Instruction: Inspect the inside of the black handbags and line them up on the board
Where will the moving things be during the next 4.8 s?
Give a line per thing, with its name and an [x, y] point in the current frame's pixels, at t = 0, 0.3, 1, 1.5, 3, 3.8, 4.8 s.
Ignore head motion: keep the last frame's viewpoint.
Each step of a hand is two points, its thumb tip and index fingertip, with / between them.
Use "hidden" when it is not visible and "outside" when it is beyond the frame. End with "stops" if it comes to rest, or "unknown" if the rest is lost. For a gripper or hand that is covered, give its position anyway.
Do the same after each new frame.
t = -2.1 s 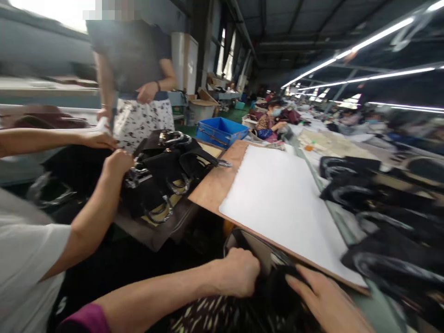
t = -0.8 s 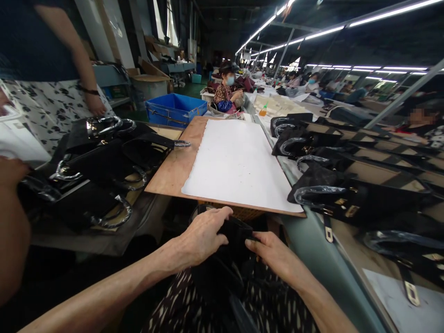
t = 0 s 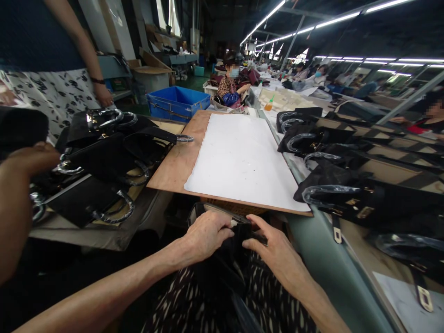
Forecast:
black handbag with plastic-wrapped handles: [229, 264] [224, 262] [218, 250] [217, 241] [221, 241] [220, 247] [260, 245]
left hand: [229, 233]/[225, 240] [231, 235]/[231, 243] [207, 211]/[206, 215] [207, 207]/[206, 209] [213, 207]/[216, 202] [213, 205]/[218, 203] [248, 240]/[243, 199]
right hand: [247, 242]/[245, 218] [242, 229]/[234, 221] [243, 227]/[236, 226] [239, 220]/[237, 222] [230, 217]/[231, 215] [220, 211]/[217, 214] [287, 209]/[282, 216]

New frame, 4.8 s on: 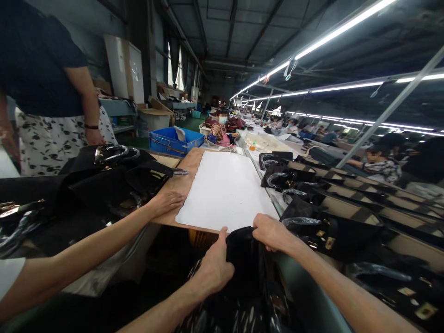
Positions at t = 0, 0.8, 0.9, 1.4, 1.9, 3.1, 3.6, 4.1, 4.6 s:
black handbag with plastic-wrapped handles: [243, 273] [227, 306] [225, 307] [234, 306] [226, 313] [221, 306] [219, 306] stops
left hand: [232, 268]/[229, 229] [295, 223]/[301, 222] [298, 222]/[302, 220] [239, 264]/[244, 259] [232, 268]/[239, 265] [226, 258]/[227, 260] [225, 268]/[227, 251] [224, 275]/[225, 271] [226, 262]/[228, 262]
right hand: [263, 236]/[260, 243] [250, 272]/[253, 278] [252, 273]/[254, 279] [256, 279]/[258, 286] [254, 279]/[254, 284] [244, 264]/[248, 267] [238, 264]/[241, 268] [234, 253]/[250, 261] [234, 251]/[248, 260]

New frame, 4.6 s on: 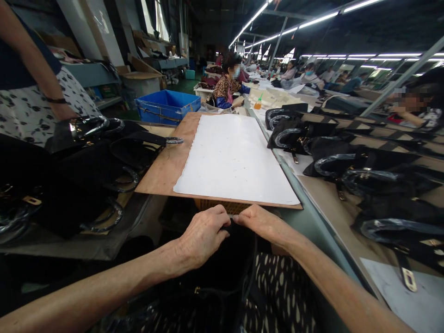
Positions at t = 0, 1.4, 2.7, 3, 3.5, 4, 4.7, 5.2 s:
black handbag with plastic-wrapped handles: [216, 276] [217, 273] [212, 271] [212, 270] [213, 268] [213, 267] [222, 261] [224, 259]
left hand: [226, 232]/[228, 231] [231, 226]/[234, 233] [226, 242]/[228, 217] [218, 239]/[219, 229] [215, 229]/[220, 228] [220, 230]/[222, 233] [214, 227]/[219, 222] [225, 222]/[227, 224]
right hand: [235, 219]/[252, 227] [241, 228]/[238, 230] [238, 228]/[237, 231] [238, 228]/[238, 234] [239, 228]/[238, 232] [228, 231]/[224, 234] [238, 227]/[245, 238] [239, 227]/[248, 237]

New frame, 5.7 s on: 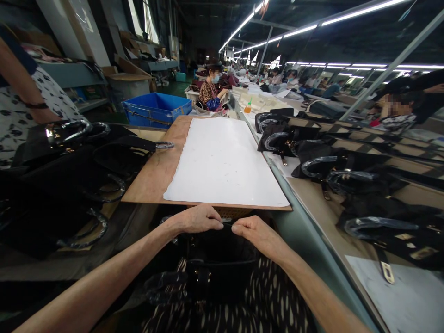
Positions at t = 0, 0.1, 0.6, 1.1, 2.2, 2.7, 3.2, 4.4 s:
black handbag with plastic-wrapped handles: [219, 264] [219, 263] [221, 262] [221, 258] [223, 259] [219, 263] [216, 265] [249, 237]
left hand: [221, 227]/[220, 233] [222, 226]/[220, 234] [224, 224]/[219, 233] [204, 213]/[205, 221] [210, 220]/[210, 227] [202, 221]/[206, 225] [203, 221]/[205, 227] [220, 230]/[218, 222]
right hand: [234, 229]/[244, 240] [234, 227]/[245, 238] [233, 226]/[230, 234] [233, 225]/[240, 235] [222, 219]/[229, 233] [214, 222]/[215, 233] [208, 226]/[208, 233] unknown

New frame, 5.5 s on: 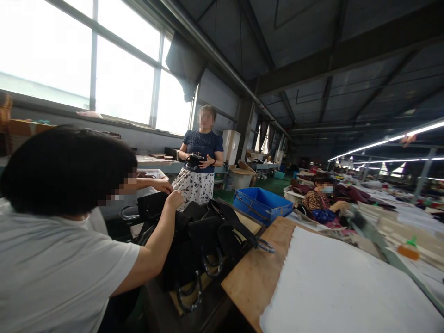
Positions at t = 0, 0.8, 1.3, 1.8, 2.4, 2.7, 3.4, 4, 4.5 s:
left hand: [196, 201]/[189, 205] [258, 285]/[263, 283] outside outside outside outside outside outside outside

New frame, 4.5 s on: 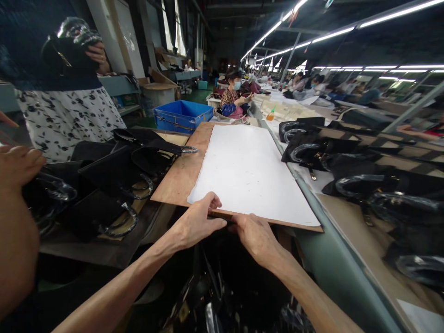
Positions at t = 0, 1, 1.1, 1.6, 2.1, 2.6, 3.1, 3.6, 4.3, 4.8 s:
black handbag with plastic-wrapped handles: [225, 273] [235, 298] [233, 293] [234, 294] [236, 295] [235, 289] [236, 289] [231, 293] [227, 291] [225, 291]
left hand: [220, 222]/[221, 209] [190, 245]/[211, 236] [192, 242]/[211, 230] [231, 239]/[244, 240] [232, 237]/[232, 240] [232, 235]/[232, 237] [231, 234]/[237, 231] [231, 234]/[236, 228] [220, 240]/[222, 235] [221, 236]/[221, 238]
right hand: [232, 226]/[230, 231] [255, 251]/[270, 260] [253, 248]/[268, 257] [254, 247]/[265, 255] [253, 246]/[268, 250] [253, 246]/[267, 251] [255, 245]/[270, 251] [238, 238]/[238, 243] [236, 239]/[239, 245] [228, 237]/[230, 240]

